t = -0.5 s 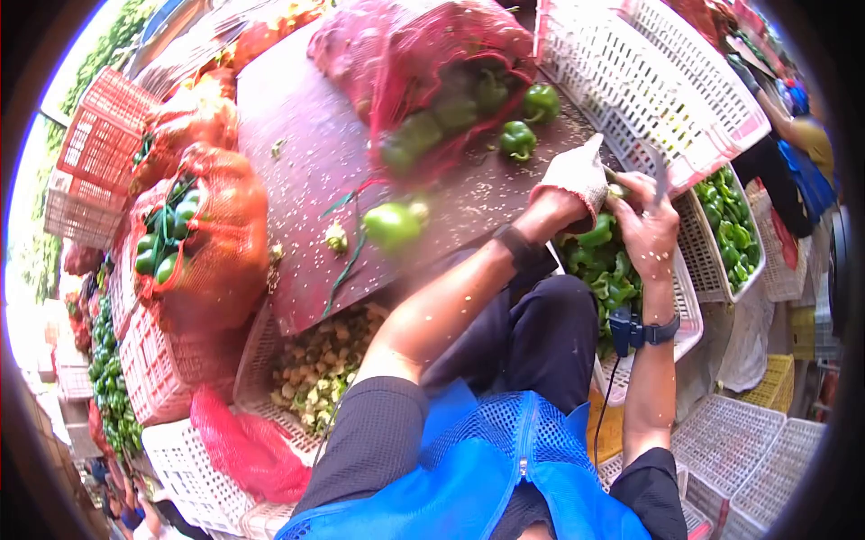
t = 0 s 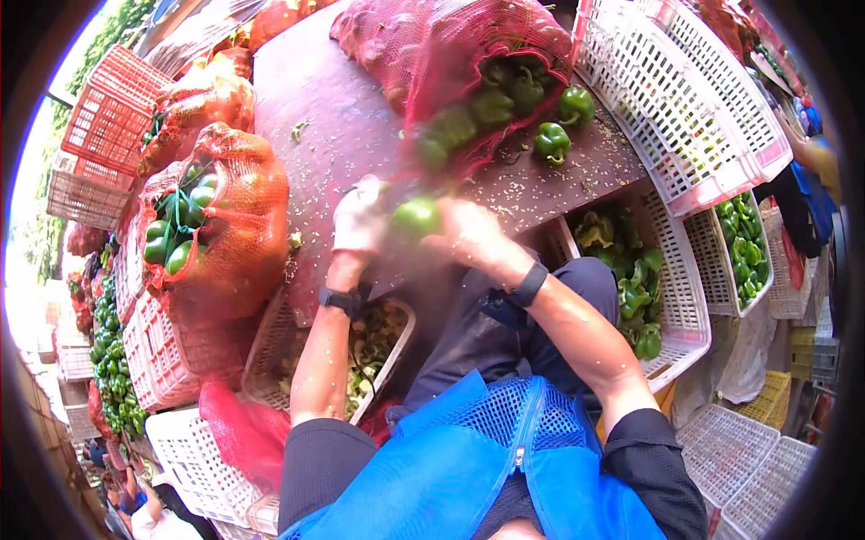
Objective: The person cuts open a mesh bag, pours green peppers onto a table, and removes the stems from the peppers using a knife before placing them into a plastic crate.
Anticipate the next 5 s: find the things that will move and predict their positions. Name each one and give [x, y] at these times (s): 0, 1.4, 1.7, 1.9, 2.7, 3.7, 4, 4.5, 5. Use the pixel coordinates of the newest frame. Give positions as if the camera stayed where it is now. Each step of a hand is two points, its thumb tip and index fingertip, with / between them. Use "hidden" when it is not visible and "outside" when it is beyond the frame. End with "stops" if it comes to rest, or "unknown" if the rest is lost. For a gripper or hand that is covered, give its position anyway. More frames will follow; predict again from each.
curved knife: hidden [510, 210] [561, 247] [647, 193] [703, 228] [686, 226] [694, 210] [719, 243] [704, 240]
large green pepper: [415, 219] [457, 194] [522, 160] [583, 193] [645, 224] [653, 223] [660, 215] [657, 262] hidden
pepper stem core: hidden hidden hidden hidden hidden hidden hidden [707, 231] [680, 234]
left hand: [377, 195]/[382, 187] [443, 182]/[448, 169] [508, 136]/[522, 135] [569, 146]/[584, 169] [645, 221]/[642, 196] [656, 206]/[647, 198] [657, 227]/[650, 213] [675, 222]/[675, 201] [677, 235]/[664, 198]
right hand: [430, 241]/[440, 212] [509, 229]/[500, 244] [560, 271]/[554, 277] [622, 225]/[619, 189] [666, 238]/[669, 212] [670, 222]/[677, 205] [673, 209]/[679, 202] [687, 228]/[694, 219] [667, 242]/[669, 228]

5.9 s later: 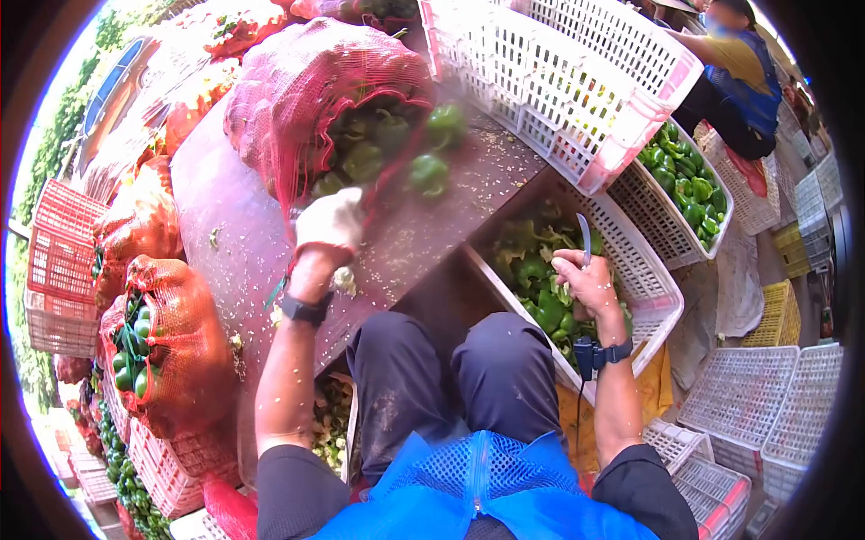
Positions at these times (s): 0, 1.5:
curved knife: [585, 240] [531, 223]
small green pepper: [428, 174] [492, 197]
left hand: [358, 209]/[358, 206] [496, 233]/[500, 209]
right hand: [559, 264]/[562, 255] [527, 240]/[512, 267]

